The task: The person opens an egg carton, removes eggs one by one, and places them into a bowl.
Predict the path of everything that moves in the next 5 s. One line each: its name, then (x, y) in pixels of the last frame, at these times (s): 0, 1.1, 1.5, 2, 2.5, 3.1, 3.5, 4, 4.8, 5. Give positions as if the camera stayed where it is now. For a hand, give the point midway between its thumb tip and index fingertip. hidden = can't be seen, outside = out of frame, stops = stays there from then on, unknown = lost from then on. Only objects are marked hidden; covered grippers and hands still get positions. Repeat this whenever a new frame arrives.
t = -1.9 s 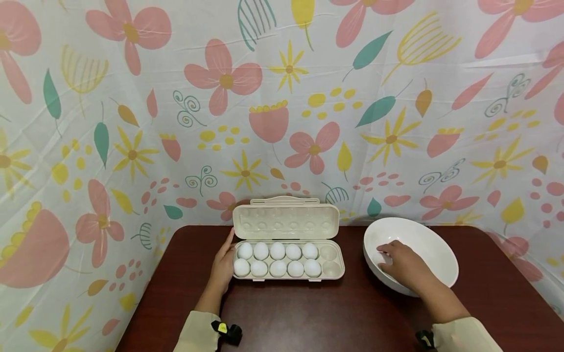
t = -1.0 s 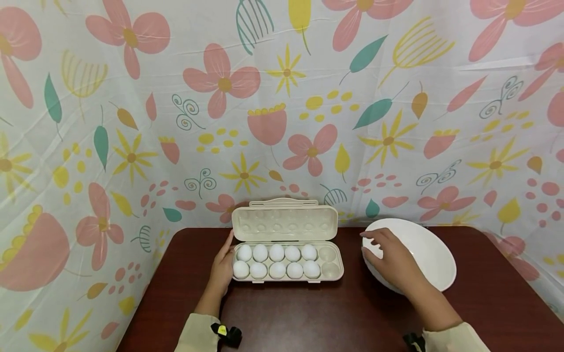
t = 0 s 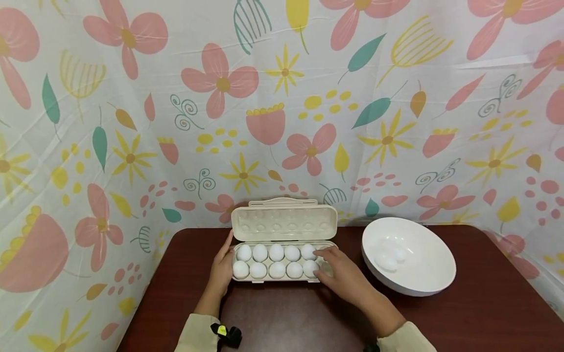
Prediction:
white egg: (310, 269) (310, 268) (310, 267) (319, 259) (334, 252) (356, 246) (373, 247) (381, 253) (380, 259) (380, 261)
right hand: (323, 263) (318, 267) (319, 266) (327, 259) (341, 251) (364, 244) (383, 245) (389, 251) (388, 259) (387, 260)

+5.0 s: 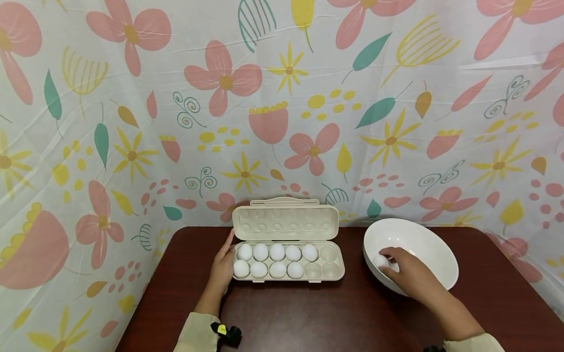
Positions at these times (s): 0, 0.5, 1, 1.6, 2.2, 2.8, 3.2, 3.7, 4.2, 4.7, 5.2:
right hand: (388, 262) (387, 263) (386, 263) (387, 263) (383, 256) (361, 250) (344, 253) (332, 255) (323, 254) (319, 253) (318, 253)

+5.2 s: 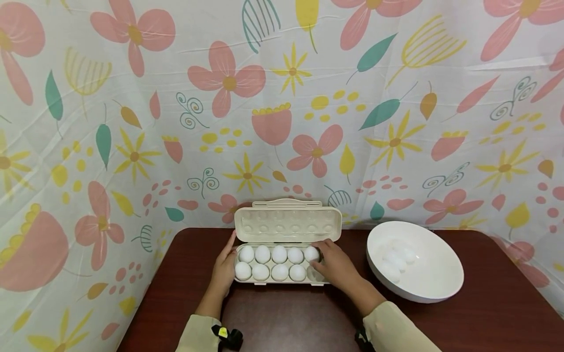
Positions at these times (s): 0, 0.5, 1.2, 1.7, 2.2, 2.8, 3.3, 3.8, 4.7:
white egg: (311, 254) (314, 253) (323, 249) (339, 251) (361, 252) (383, 253) (393, 263) (397, 273) (400, 279)
right hand: (321, 255) (324, 254) (332, 250) (348, 251) (369, 251) (390, 252) (401, 263) (403, 273) (406, 280)

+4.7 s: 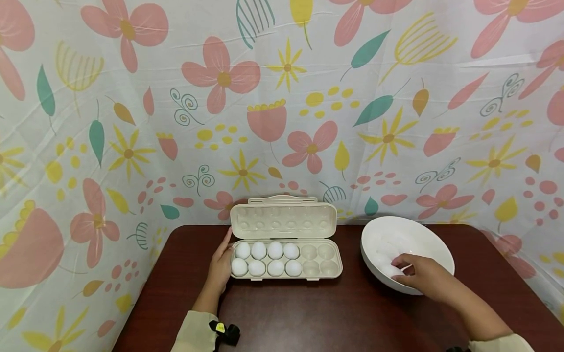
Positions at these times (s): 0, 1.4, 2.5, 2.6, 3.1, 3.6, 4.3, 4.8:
right hand: (400, 273) (402, 269) (392, 255) (390, 253) (373, 249) (349, 252) (321, 261) (307, 266)

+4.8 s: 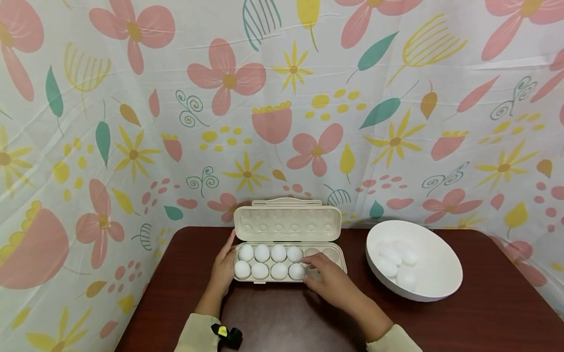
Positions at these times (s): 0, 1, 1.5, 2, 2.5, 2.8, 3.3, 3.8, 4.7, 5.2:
white egg: (297, 271) (297, 271) (296, 270) (299, 267) (308, 262) (318, 257) (345, 252) (376, 253) (413, 261) (416, 264)
right hand: (311, 270) (303, 269) (304, 268) (307, 266) (316, 261) (328, 257) (354, 252) (386, 251) (422, 260) (426, 265)

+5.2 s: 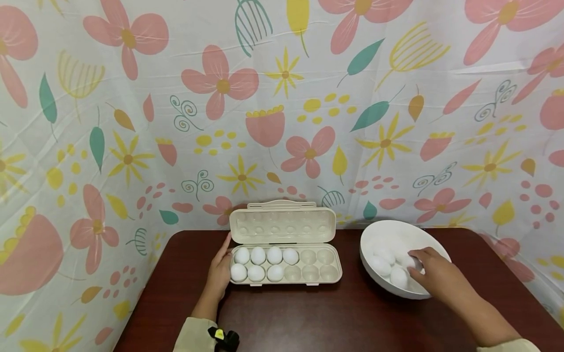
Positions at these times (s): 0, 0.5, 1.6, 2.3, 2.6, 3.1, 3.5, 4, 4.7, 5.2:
right hand: (418, 263) (420, 265) (413, 263) (409, 263) (406, 258) (393, 248) (375, 244) (349, 245) (316, 251) (305, 251)

